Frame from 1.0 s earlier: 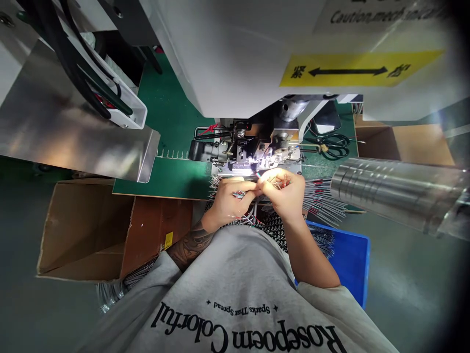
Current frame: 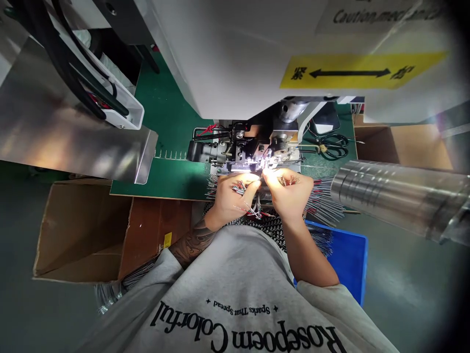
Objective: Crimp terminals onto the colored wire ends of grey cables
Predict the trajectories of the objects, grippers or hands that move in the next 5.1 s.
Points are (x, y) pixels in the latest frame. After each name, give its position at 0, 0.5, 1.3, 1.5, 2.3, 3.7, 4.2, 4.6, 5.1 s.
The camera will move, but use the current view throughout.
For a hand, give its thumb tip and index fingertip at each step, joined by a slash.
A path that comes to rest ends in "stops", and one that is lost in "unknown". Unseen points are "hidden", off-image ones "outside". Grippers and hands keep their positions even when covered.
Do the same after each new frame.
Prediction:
right hand: (263, 170)/(270, 185) (262, 167)/(273, 186) (265, 169)/(271, 189) (263, 167)/(272, 187) (269, 175)/(269, 196) (263, 166)/(272, 183) (267, 176)/(267, 192) (263, 168)/(268, 184) (267, 171)/(269, 176)

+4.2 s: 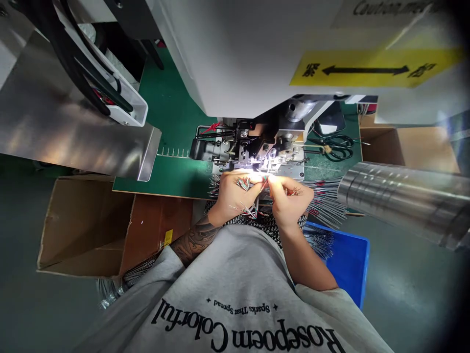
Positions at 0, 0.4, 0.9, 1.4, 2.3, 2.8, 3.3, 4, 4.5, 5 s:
right hand: (270, 176)/(269, 192) (266, 168)/(270, 184) (270, 170)/(272, 176) (266, 176)/(264, 177) (263, 173)/(261, 176) (267, 187)/(266, 185) (267, 182)/(275, 174) (257, 181)/(263, 186) (256, 181)/(262, 185) (256, 178)/(261, 183)

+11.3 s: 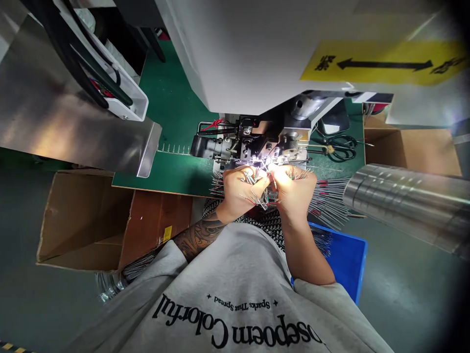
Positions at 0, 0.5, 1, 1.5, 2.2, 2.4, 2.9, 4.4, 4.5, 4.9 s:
bunch of grey cables with colored wire ends: (256, 189) (254, 192) (250, 196) (250, 196) (248, 198) (248, 197) (250, 197) (254, 199) stops
left hand: (270, 175)/(251, 190) (273, 179)/(259, 188) (270, 191)/(256, 189) (262, 189)/(253, 184) (260, 183)/(244, 182) (262, 186)/(257, 185) (264, 187)/(259, 189) (268, 179)/(266, 192) (267, 179)/(266, 190) (267, 178)/(264, 188)
right hand: (266, 160)/(276, 184) (265, 168)/(269, 186) (259, 185)/(265, 188) (259, 187)/(261, 184) (270, 176)/(276, 167) (267, 176)/(269, 176) (267, 173)/(268, 183) (266, 163)/(273, 187) (266, 161)/(273, 186) (267, 165)/(271, 184)

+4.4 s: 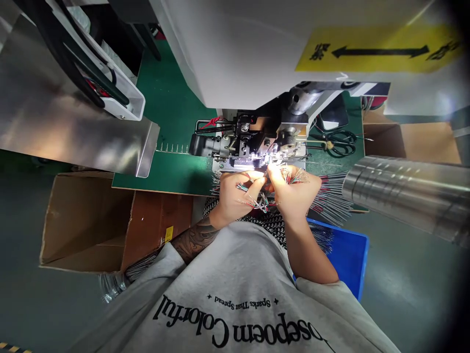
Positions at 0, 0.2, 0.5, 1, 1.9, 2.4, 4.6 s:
left hand: (268, 177)/(265, 190) (266, 176)/(265, 187) (267, 175)/(264, 186) (271, 178)/(262, 190) (269, 176)/(262, 186) (276, 176)/(257, 188) (267, 174)/(256, 186)

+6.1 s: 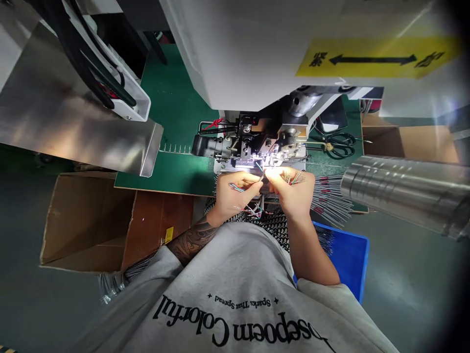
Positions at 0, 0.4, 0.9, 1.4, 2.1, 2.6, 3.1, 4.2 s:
left hand: (266, 185)/(260, 183) (267, 182)/(260, 186) (264, 176)/(265, 185) (262, 176)/(263, 182) (274, 183)/(268, 185) (271, 178)/(265, 179) (271, 182)/(262, 186) (272, 176)/(261, 182)
right hand: (264, 168)/(274, 188) (263, 173)/(267, 180) (267, 164)/(273, 186) (268, 162)/(271, 182) (269, 165)/(273, 190) (269, 160)/(270, 181) (271, 170)/(272, 194) (267, 161)/(273, 182)

